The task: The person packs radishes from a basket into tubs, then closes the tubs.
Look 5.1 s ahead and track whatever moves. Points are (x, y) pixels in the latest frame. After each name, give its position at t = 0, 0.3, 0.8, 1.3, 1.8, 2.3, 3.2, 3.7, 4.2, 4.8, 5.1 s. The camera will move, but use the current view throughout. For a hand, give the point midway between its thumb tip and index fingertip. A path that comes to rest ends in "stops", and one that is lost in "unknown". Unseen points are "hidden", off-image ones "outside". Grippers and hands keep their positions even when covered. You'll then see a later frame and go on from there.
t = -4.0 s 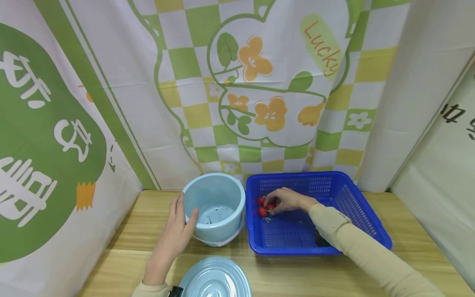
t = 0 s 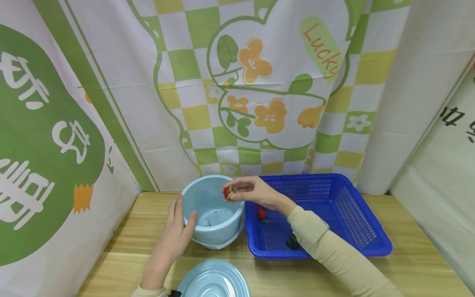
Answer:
small red radish: (227, 192) (225, 194) (223, 198) (223, 203) (222, 205) (223, 206) hidden hidden hidden hidden hidden
right hand: (231, 193) (229, 194) (225, 200) (223, 205) (222, 208) (222, 209) (223, 210) (225, 209) (227, 205) (248, 190) (261, 188)

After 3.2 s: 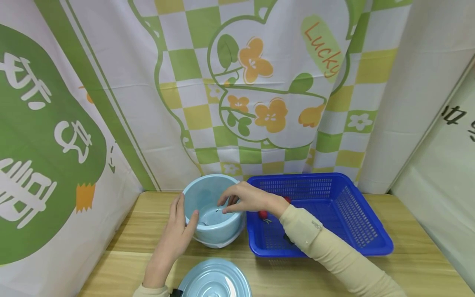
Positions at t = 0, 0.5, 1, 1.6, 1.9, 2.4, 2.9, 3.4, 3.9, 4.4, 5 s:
right hand: (224, 209) (225, 208) (227, 205) (249, 189) (262, 188) (274, 194) (285, 192) (285, 197) (288, 202) (288, 208) (287, 208)

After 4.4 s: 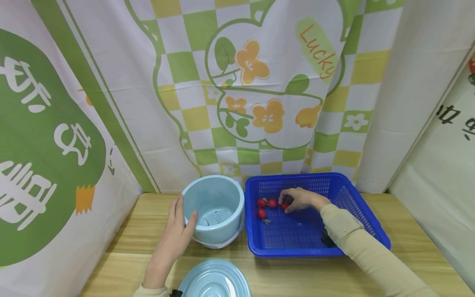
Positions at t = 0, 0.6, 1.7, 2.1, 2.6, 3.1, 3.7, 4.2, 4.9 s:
small red radish: (285, 206) (286, 206) (271, 191) (268, 184) (262, 181) (252, 183) (238, 190) (235, 194) (231, 196)
right hand: (286, 208) (286, 208) (273, 192) (269, 185) (264, 182) (254, 184) (241, 191) (238, 194) (235, 196)

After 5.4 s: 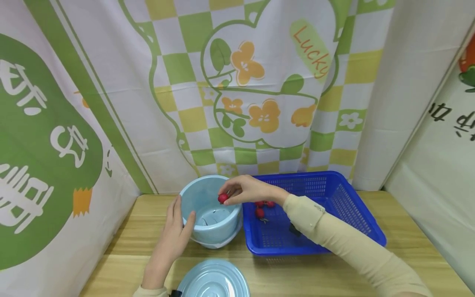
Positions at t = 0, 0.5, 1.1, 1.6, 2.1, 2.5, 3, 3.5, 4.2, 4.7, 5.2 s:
right hand: (226, 199) (224, 201) (222, 206) (222, 207) (222, 209) (222, 209) (222, 208) (222, 202) (246, 187) (260, 190) (267, 198)

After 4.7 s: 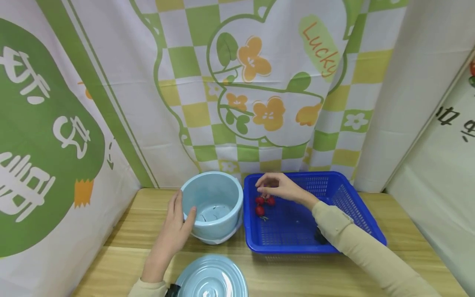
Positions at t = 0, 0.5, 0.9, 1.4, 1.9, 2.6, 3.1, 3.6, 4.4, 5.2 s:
small red radish: (270, 200) (270, 200) (270, 200) (270, 201) (272, 203) (271, 203) (271, 202) (269, 201) (266, 199) (257, 187)
right hand: (261, 188) (268, 197) (273, 203) stops

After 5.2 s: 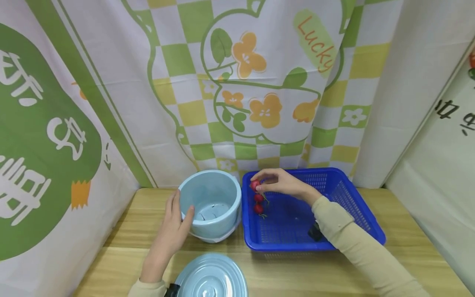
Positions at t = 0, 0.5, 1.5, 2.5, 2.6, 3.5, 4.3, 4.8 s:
small red radish: (255, 186) (245, 180) (226, 184) (217, 193) (216, 194) (218, 199) (218, 200) hidden
right hand: (258, 185) (249, 180) (230, 185) (219, 196) (219, 196) (219, 202) stops

